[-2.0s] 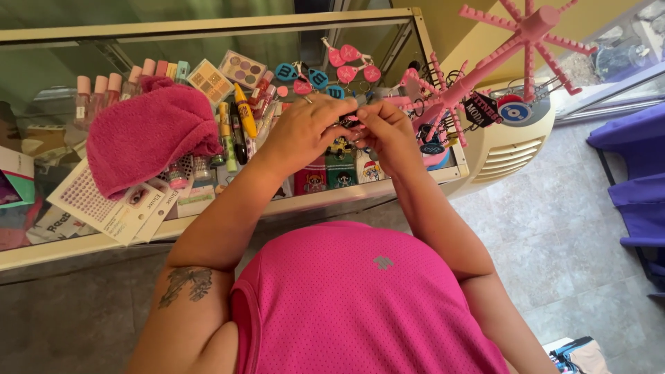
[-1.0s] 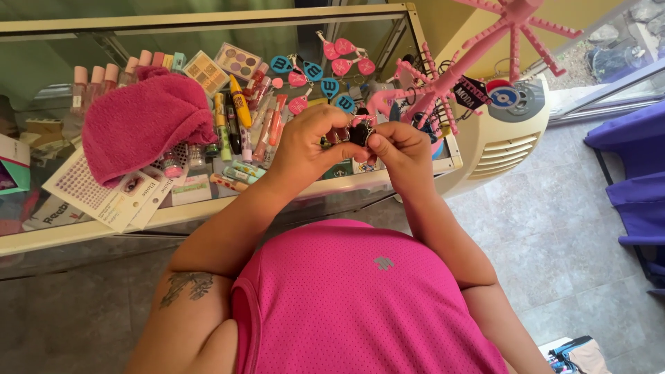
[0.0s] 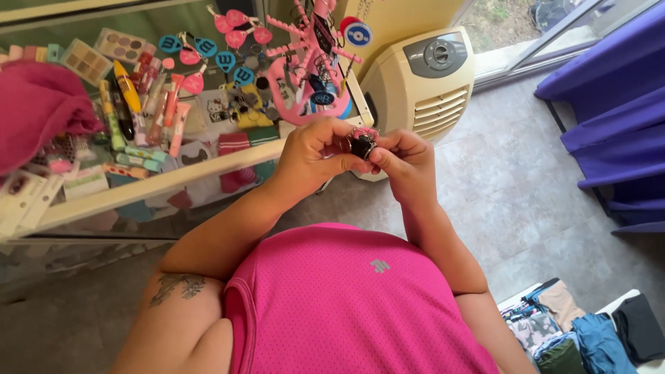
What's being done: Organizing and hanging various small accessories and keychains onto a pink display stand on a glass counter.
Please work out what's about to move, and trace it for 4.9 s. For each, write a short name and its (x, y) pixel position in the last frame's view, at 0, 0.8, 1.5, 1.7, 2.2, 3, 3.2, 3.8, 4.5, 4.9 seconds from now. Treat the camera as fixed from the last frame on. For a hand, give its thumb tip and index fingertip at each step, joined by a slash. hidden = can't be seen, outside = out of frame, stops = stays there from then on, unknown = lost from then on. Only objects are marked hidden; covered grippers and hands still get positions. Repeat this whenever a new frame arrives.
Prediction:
bunch of black and pink keychains: (361, 143) (397, 182) (393, 184) (384, 183) (361, 194) (307, 166) (282, 140) (267, 100) (273, 72) (247, 62)
small pink keychain: hidden hidden hidden hidden (389, 178) outside outside hidden hidden hidden
left hand: (374, 167)/(363, 137) (405, 206)/(402, 177) (406, 208)/(396, 179) (397, 205)/(384, 175) (372, 206)/(360, 178) (311, 178)/(307, 153) (283, 154)/(280, 127) (265, 114)/(272, 88) (272, 85)/(279, 60) (248, 78)/(253, 51)
right hand: (371, 151)/(375, 145) (403, 186)/(403, 178) (407, 184)/(407, 177) (407, 181)/(406, 171) (409, 177)/(410, 160) outside outside outside outside outside

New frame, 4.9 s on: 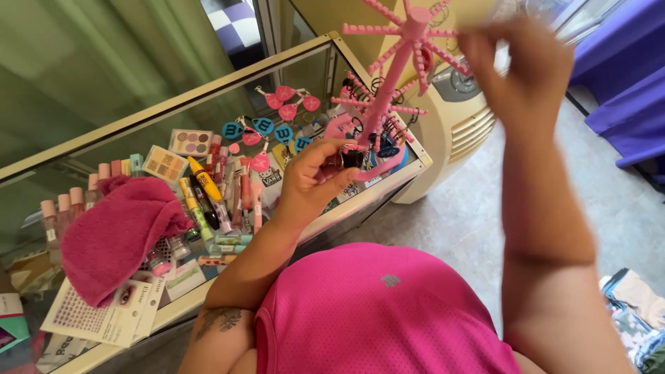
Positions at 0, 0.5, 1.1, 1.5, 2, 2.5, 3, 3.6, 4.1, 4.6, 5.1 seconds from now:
bunch of black and pink keychains: (352, 157) (361, 163) (357, 164) (349, 156) (355, 155) (360, 152) (363, 152) (365, 151) (368, 150) (381, 155) (379, 154)
black charm keychain: hidden hidden (384, 147) (377, 141) (398, 118) (396, 107) (397, 109) (405, 110) (398, 109) stops
left hand: (357, 171)/(355, 145) (365, 179)/(364, 151) (361, 180)/(360, 154) (358, 172)/(357, 149) (361, 170)/(360, 146) (366, 167)/(364, 144) (369, 167)/(367, 142) (371, 167)/(369, 139) (374, 166)/(373, 141) (378, 159)/(386, 136) (384, 159)/(383, 137)
right hand: (447, 49)/(463, 56) (373, 180)/(385, 149) (395, 141)/(409, 127) (409, 106)/(421, 102) (440, 81)/(448, 78) (429, 71)/(435, 64) (428, 74)/(433, 66) (432, 76)/(436, 69) (440, 130)/(455, 118) (372, 165)/(388, 153) (397, 164)/(403, 160)

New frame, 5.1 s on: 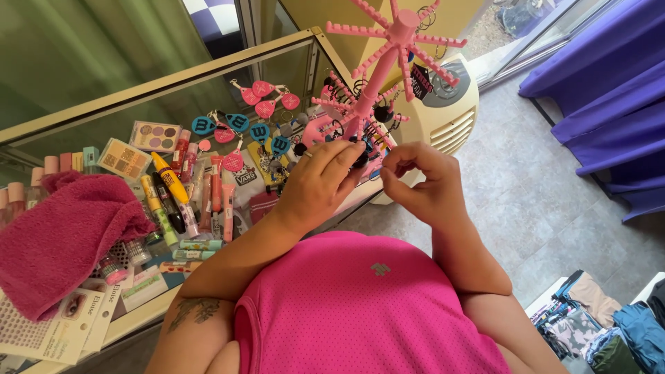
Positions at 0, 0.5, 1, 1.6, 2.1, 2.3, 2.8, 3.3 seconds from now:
bunch of black and pink keychains: (361, 160) (372, 174) (362, 173) (360, 172) (361, 172) (357, 167) (376, 167) (372, 156)
black charm keychain: hidden hidden hidden (402, 131) (398, 150) (395, 172) (370, 196) (360, 177)
left hand: (365, 165)/(366, 142) (375, 182)/(382, 160) (365, 179)/(365, 173) (357, 177)/(357, 178) (355, 176)/(359, 174) (356, 172)/(359, 170) (369, 171)/(371, 168) (369, 157)/(369, 151)
right hand: (379, 171)/(385, 167) (390, 182)/(392, 177) (402, 156)/(404, 144) (412, 93)/(406, 93) (429, 114)/(414, 123) (413, 134)/(405, 150) (378, 170)/(371, 178) (375, 168)/(370, 163)

